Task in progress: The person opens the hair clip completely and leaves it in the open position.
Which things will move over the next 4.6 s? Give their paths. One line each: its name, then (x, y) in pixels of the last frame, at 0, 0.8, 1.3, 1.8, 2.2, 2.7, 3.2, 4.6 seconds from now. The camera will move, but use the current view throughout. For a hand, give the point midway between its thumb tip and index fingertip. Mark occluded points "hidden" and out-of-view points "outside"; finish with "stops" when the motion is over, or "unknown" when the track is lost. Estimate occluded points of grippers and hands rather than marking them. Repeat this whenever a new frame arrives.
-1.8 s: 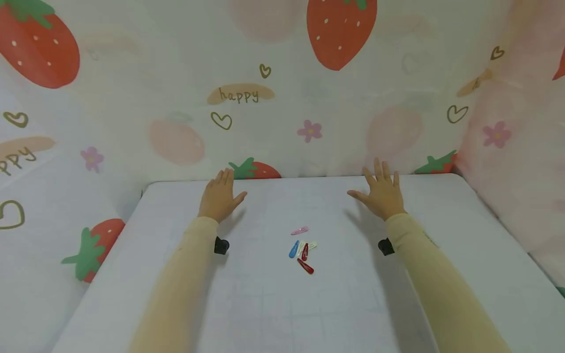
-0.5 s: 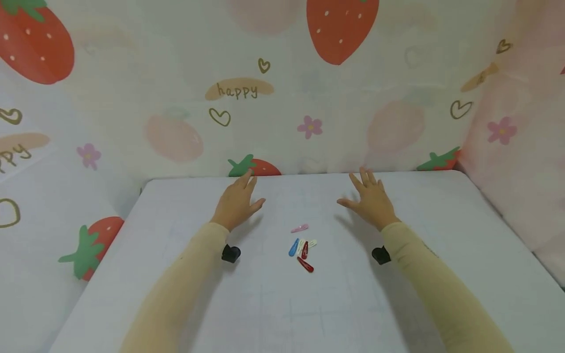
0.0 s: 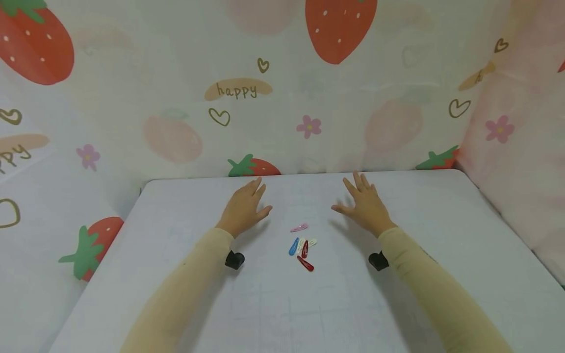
left hand: (266, 195) (276, 206) (278, 212) (284, 217) (287, 219) (290, 222) (291, 224) (292, 226)
right hand: (332, 192) (326, 199) (321, 205) (320, 209) (317, 213) (316, 213) (314, 216) (310, 219)

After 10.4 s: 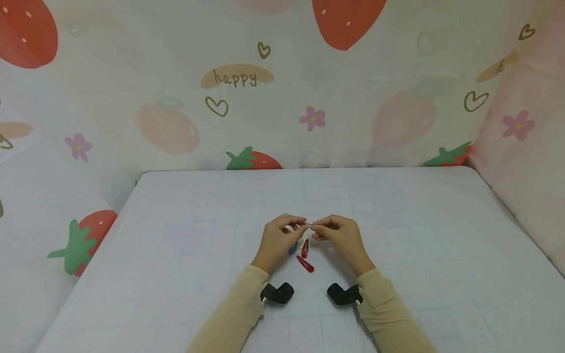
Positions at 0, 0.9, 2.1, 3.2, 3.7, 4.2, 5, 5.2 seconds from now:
pink snap hair clip: (309, 225) (310, 222) (310, 222) (312, 211) (309, 189) (307, 180) (307, 181) (305, 184)
left hand: (302, 221) (301, 216) (300, 222) (298, 208) (296, 191) (295, 181) stops
right hand: (307, 223) (309, 220) (310, 219) (318, 215) (321, 215) stops

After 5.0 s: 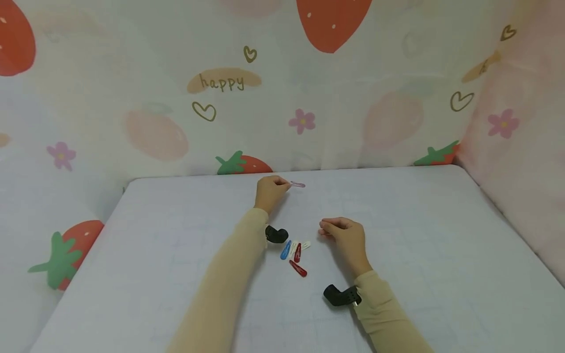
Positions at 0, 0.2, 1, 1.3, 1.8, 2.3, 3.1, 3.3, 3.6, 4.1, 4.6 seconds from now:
left hand: (287, 185) (287, 188) (286, 192) (285, 191) (282, 201) (287, 213) (289, 225) (291, 227) stops
right hand: (316, 219) (316, 220) (317, 221) (317, 222) (312, 225) (306, 230) (302, 235) (302, 235) (306, 231) (310, 224) (307, 225)

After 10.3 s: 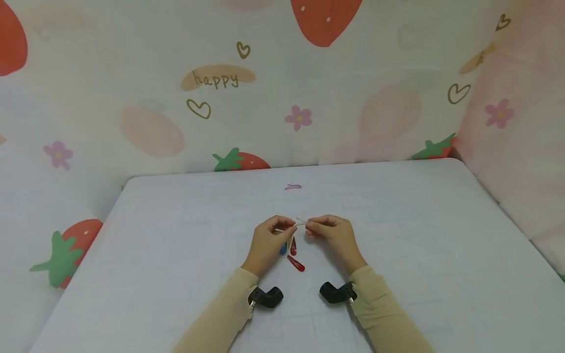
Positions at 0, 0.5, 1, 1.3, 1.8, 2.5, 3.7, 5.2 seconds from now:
cream snap hair clip: (301, 223) (299, 225) (297, 208) (296, 202) stops
left hand: (293, 223) (290, 224) (286, 208) (285, 202) (285, 197) (285, 196) (285, 198) (276, 225)

